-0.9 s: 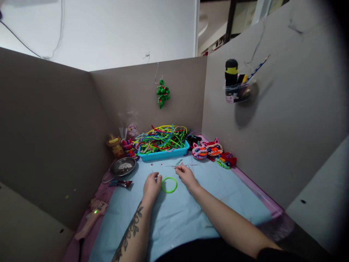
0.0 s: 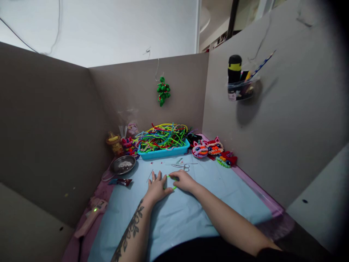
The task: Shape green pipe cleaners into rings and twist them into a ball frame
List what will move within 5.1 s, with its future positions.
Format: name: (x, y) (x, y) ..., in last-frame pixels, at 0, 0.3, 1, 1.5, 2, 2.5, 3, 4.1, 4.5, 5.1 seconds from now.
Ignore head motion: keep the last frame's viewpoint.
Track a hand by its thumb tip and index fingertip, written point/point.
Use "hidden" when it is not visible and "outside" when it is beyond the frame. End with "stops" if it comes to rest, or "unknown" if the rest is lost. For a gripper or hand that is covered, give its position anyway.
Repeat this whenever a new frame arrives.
green pipe cleaner: hidden hidden hidden hidden (164, 119) (165, 127) (165, 176) (165, 181) (170, 177) (170, 179)
left hand: (173, 190)/(168, 176) (173, 190)/(167, 176) (166, 176)/(168, 175) (169, 181)/(173, 177) (168, 179)/(171, 178) (165, 171)/(167, 171) (153, 168)/(152, 164) (166, 172)/(167, 176) (171, 176)/(172, 181) (171, 178)/(172, 183)
right hand: (176, 183)/(168, 176) (175, 184)/(168, 176) (169, 162)/(168, 160) (162, 141)/(162, 140) (161, 115)/(164, 117) (171, 122)/(172, 123) (176, 172)/(176, 173) (172, 172)/(171, 167) (173, 171)/(170, 167) (172, 174)/(172, 174)

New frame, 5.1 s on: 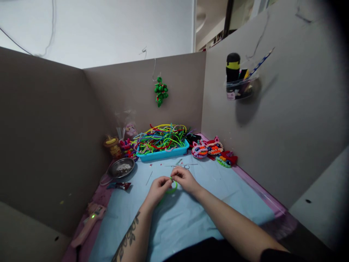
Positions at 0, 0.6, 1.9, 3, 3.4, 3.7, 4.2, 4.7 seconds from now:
green pipe cleaner: (170, 181) (166, 181) (167, 179) (168, 180) (172, 170) (171, 168) (165, 170) (152, 174)
left hand: (171, 180)/(172, 186) (169, 180)/(170, 179) (168, 179)/(171, 180) (170, 181)/(171, 176) (164, 176)/(160, 168) (161, 175)/(155, 167) (165, 174)/(163, 166) (155, 170)/(158, 174)
right hand: (172, 177)/(172, 177) (171, 176)/(173, 177) (171, 175)/(172, 174) (174, 172)/(174, 175) (185, 162)/(185, 164) (183, 163)/(185, 166) (177, 168)/(179, 171) (165, 186)/(168, 188)

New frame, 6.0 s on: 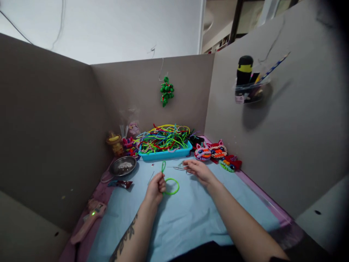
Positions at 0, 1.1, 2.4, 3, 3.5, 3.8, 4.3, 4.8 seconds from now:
green pipe cleaner: (163, 173) (156, 173) (168, 175) (162, 174) (158, 178) (160, 179) (162, 177) (161, 176)
small metal scissors: (183, 170) (180, 170) (174, 174) (192, 159) (188, 168) (183, 168) (180, 172) (180, 172)
left hand: (163, 173)/(163, 177) (156, 172)/(156, 175) (169, 177)/(166, 182) (164, 175)/(163, 179) (157, 172)/(159, 174) (159, 173)/(160, 174) stops
right hand: (185, 165)/(183, 165) (177, 174)/(180, 181) (185, 172)/(173, 186) (187, 161)/(189, 165) (190, 171)/(188, 174) (189, 171)/(187, 173) (183, 169)/(182, 170) (162, 145)/(157, 144)

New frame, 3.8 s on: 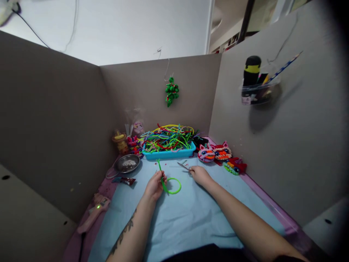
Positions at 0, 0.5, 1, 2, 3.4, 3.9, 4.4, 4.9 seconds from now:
green pipe cleaner: (162, 178) (164, 176) (164, 175) (160, 176) (162, 175) (146, 172) (161, 174) (171, 176)
green pipe cleaner: hidden hidden hidden hidden (179, 194) (163, 174) (171, 192) (175, 193)
left hand: (162, 172)/(163, 172) (166, 174)/(166, 175) (164, 172)/(165, 173) (160, 171)/(161, 172) (162, 169)/(161, 172) (144, 167)/(144, 169) (163, 170)/(162, 174) (174, 177)/(172, 180)
right hand: (192, 171)/(190, 173) (186, 169)/(185, 170) (165, 145)/(161, 144) (160, 140)/(157, 140) (169, 187)/(170, 182) (183, 172)/(180, 169) (183, 167)/(182, 165) (178, 173)/(178, 170)

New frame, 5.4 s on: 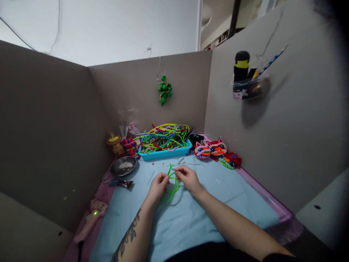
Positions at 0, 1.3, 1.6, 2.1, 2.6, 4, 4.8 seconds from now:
green pipe cleaner: (168, 176) (156, 174) (162, 176) (161, 175) (162, 175) (154, 175) (150, 174)
green pipe cleaner: (172, 191) (179, 187) (168, 197) (164, 194) (164, 192) (159, 172) (157, 178)
left hand: (171, 177)/(169, 180) (164, 173)/(166, 175) (170, 178)/(169, 182) (170, 177)/(171, 183) (169, 176)/(171, 178) (162, 171)/(162, 171) (156, 169)/(156, 169)
right hand: (175, 172)/(176, 171) (182, 164)/(183, 167) (172, 175)/(173, 177) (175, 172)/(172, 170) (175, 174)/(175, 176) (168, 183)/(169, 187) (166, 186)/(167, 184)

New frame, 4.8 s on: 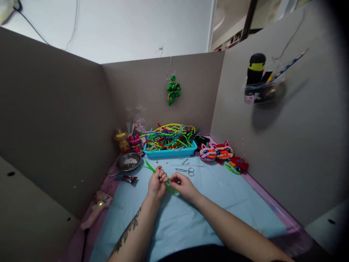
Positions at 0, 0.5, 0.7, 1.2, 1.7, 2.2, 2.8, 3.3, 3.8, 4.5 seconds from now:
green pipe cleaner: (154, 171) (157, 170) (157, 170) (180, 179) (179, 178) (177, 175) (178, 175) (180, 176) (168, 169) (156, 174)
green pipe cleaner: (161, 175) (160, 174) (160, 174) (182, 176) (181, 176) (178, 174) (180, 173) (181, 174) (169, 167) (157, 176)
left hand: (160, 167)/(161, 167) (163, 168)/(164, 168) (165, 169)/(165, 170) (184, 186)/(183, 188) (179, 179)/(180, 186) (175, 178)/(176, 185) (178, 179)/(178, 186) (180, 180)/(179, 188) (169, 171)/(170, 178) (154, 166)/(156, 170)
right hand: (169, 184)/(171, 182) (169, 184)/(173, 184) (171, 180)/(173, 180) (175, 179)/(176, 181) (182, 169)/(183, 171) (184, 171)/(181, 166) (184, 168)/(182, 167) (184, 167)/(181, 168) (188, 163)/(187, 161) (190, 172)/(188, 169)

